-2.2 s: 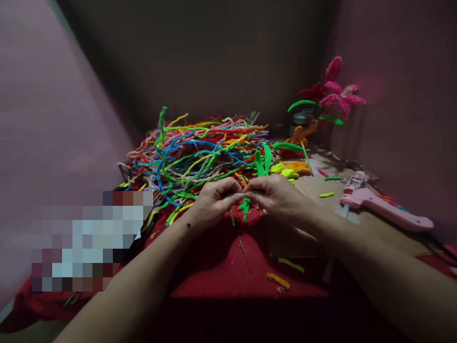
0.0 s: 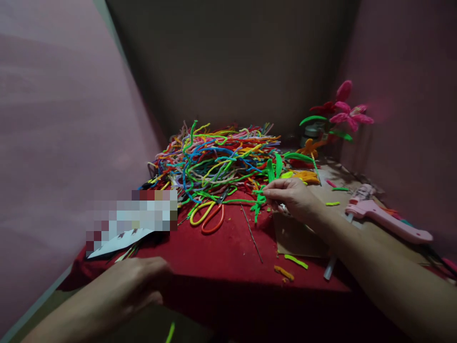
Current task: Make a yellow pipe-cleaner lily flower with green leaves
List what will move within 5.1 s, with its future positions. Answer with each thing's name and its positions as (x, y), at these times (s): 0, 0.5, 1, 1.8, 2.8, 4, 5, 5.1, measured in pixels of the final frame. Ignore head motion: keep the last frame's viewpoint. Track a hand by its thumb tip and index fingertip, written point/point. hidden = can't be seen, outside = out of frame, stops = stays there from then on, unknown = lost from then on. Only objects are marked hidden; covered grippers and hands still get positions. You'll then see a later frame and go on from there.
white perforated spool: (283, 208) (281, 206) (279, 205) (289, 205) (275, 201) hidden (287, 207) (286, 207)
right hand: (262, 193)/(267, 197) (262, 198)/(264, 203) (263, 194)/(263, 194) (284, 191)/(284, 193) (283, 209)/(278, 196) (268, 196)/(271, 203) (269, 193)/(273, 198) (268, 193)/(274, 198)

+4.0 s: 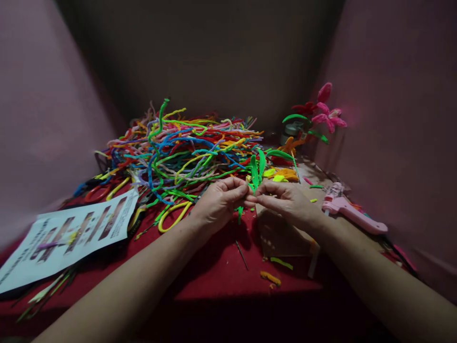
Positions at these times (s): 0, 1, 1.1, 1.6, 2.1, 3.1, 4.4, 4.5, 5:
small yellow stamen bundle: (248, 181) (256, 189) (257, 189) (257, 188) (265, 203) (264, 189) stops
left hand: (252, 188)/(248, 192) (253, 195)/(254, 193) (253, 196)/(255, 193) (253, 197)/(254, 197) (257, 206)/(252, 209) (260, 197)/(260, 204) (258, 194)/(259, 198) (261, 191)/(260, 196) (261, 192)/(262, 200)
right hand: (256, 197)/(259, 205) (257, 194)/(261, 200) (256, 194)/(261, 199) (253, 195)/(256, 197) (258, 205)/(254, 203) (262, 197)/(263, 197) (261, 193)/(260, 193) (261, 194)/(261, 193) (263, 194)/(264, 192)

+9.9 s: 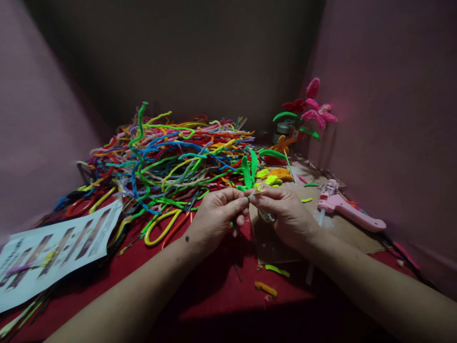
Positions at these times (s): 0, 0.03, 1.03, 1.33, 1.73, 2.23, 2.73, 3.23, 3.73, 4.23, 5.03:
small yellow stamen bundle: (257, 190) (257, 190) (255, 189) (260, 181) (266, 183) (267, 184) (266, 183) (268, 184) (267, 179) stops
white perforated spool: (266, 214) (266, 214) (270, 209) (275, 202) (280, 202) (282, 206) (280, 205) (280, 205) (277, 201) (279, 201) (280, 205)
thin stem wire: (236, 270) (236, 270) (236, 270) (236, 270) (236, 270) (236, 270) (230, 244) (244, 224) (254, 197) (258, 192) (260, 187)
left hand: (251, 198)/(249, 209) (252, 198)/(249, 210) (243, 192)/(244, 209) (222, 205)/(213, 217) (217, 222)/(213, 234) (224, 220)/(217, 232) (221, 247)/(212, 257) (256, 202)/(250, 207) (261, 192)/(259, 192) (260, 193)/(265, 193) (259, 190)/(257, 199)
right hand: (253, 199)/(250, 200) (253, 200)/(250, 200) (255, 194)/(257, 194) (262, 185)/(265, 186) (263, 187)/(265, 187) (264, 188)/(267, 188) (263, 189)/(265, 188) (264, 191)/(265, 192) (265, 187)/(264, 186) (265, 186)/(263, 183) (264, 190)/(261, 187)

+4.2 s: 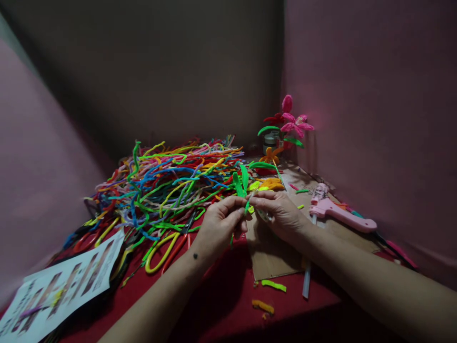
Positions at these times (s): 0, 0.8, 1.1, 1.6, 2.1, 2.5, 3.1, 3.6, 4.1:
left hand: (247, 209)/(253, 209) (246, 207)/(246, 216) (249, 206)/(246, 218) (247, 208)/(245, 218) (242, 214)/(247, 215) (241, 212)/(242, 220) (246, 211)/(246, 218) (250, 214)/(249, 221) (246, 211)/(244, 222)
right hand: (250, 202)/(249, 199) (248, 207)/(246, 204) (249, 206)/(249, 204) (250, 206)/(252, 208) (247, 205)/(251, 208) (243, 215)/(246, 211) (249, 211)/(248, 206) stops

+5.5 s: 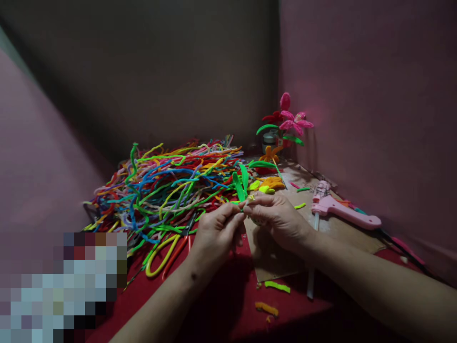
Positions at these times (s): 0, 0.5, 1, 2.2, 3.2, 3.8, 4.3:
small yellow stamen bundle: (251, 198) (246, 196) (249, 196) (247, 196) (244, 192) (248, 197) (242, 197)
thin stem wire: (239, 213) (240, 214) (241, 210) (240, 212) (236, 211) (227, 241) (235, 214)
left hand: (249, 215)/(246, 223) (241, 213)/(244, 222) (246, 214)/(245, 214) (245, 215)/(245, 226) (236, 208)/(238, 215) (240, 214)/(246, 220) (243, 212)/(240, 225)

